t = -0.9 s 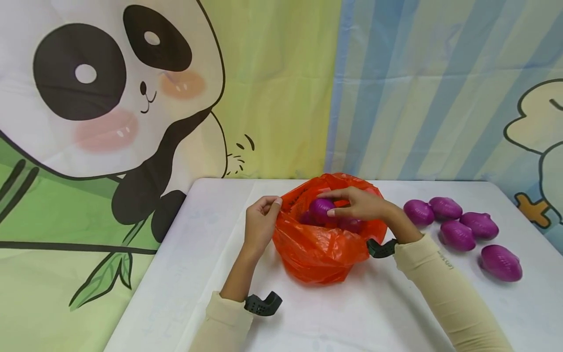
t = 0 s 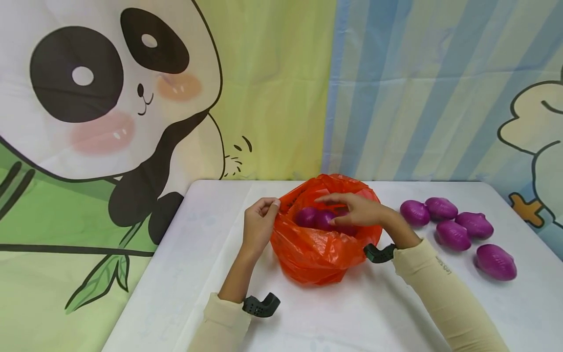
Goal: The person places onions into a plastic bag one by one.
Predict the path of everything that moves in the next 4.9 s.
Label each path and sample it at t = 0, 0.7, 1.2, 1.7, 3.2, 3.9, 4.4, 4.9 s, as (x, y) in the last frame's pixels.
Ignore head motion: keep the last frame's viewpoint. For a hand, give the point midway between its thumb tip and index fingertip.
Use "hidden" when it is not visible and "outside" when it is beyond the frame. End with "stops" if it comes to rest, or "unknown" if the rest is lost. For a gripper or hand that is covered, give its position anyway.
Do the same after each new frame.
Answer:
right hand: (321, 214) (322, 215) (326, 219) (340, 219) (387, 217) (413, 221) (432, 225) (455, 227)

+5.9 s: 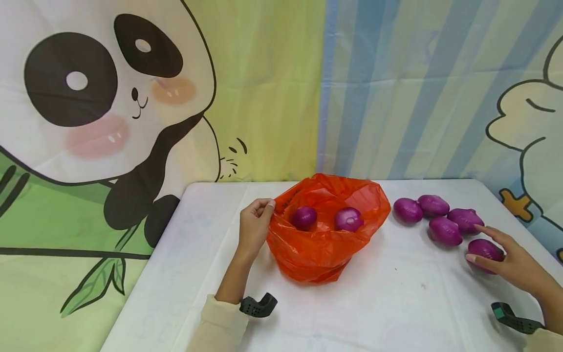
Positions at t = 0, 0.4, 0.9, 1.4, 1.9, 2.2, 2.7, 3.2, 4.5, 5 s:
purple onion: (485, 255) (484, 254) (485, 255) (489, 252) (471, 230) (457, 219) (437, 200) (411, 176) (326, 178) (318, 184)
right hand: (474, 241) (476, 247) (475, 252) (480, 247) (463, 226) (450, 215) (432, 197) (407, 173) (323, 179) (313, 184)

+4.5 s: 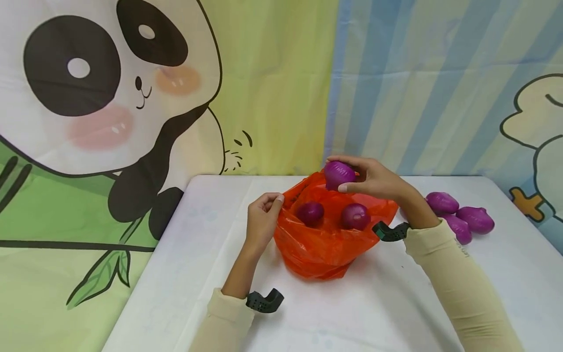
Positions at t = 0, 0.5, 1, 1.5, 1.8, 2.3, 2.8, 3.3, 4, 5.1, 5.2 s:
purple onion: (339, 176) (330, 181) (318, 192) (322, 199) (330, 212) stops
right hand: (332, 175) (322, 181) (310, 194) (314, 201) (315, 201) (319, 205) (332, 194) (361, 182) (396, 181) (408, 201) (406, 205)

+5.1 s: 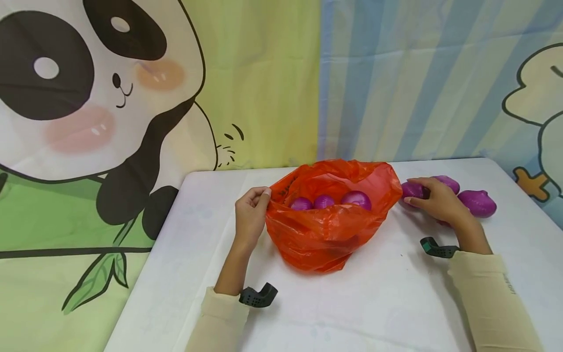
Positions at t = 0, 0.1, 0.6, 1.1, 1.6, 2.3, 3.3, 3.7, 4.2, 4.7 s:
purple onion: (413, 193) (412, 193) (411, 191) (411, 191) (411, 192) (409, 182) (390, 175) (364, 179) (347, 179) (334, 182)
right hand: (406, 190) (404, 193) (405, 192) (404, 192) (403, 192) (405, 179) (393, 173) (369, 175) (352, 177) (336, 180)

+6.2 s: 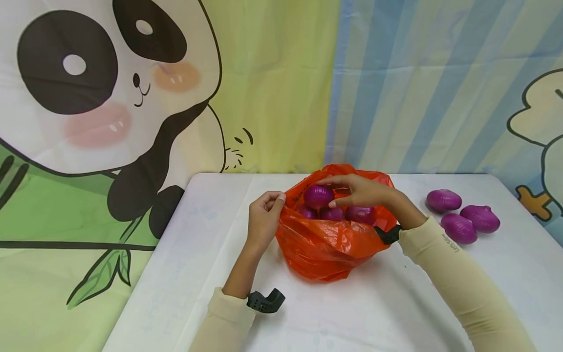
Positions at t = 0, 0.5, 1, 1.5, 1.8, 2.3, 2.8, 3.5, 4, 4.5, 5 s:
right hand: (322, 195) (325, 197) (329, 197) (344, 201) (356, 204) (379, 203) (397, 205) (421, 208) (449, 211) (460, 217) (457, 219)

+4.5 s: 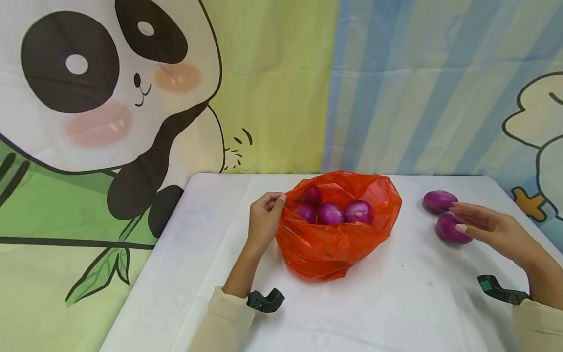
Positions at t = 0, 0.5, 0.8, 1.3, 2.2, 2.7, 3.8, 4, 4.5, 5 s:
purple onion: (454, 229) (454, 229) (454, 226) (456, 225) (452, 224) (448, 218) (437, 202) (435, 199) (425, 193) (412, 185)
right hand: (456, 217) (453, 219) (452, 224) (448, 227) (448, 224) (448, 216) (438, 195) (436, 191) (430, 188) (420, 181)

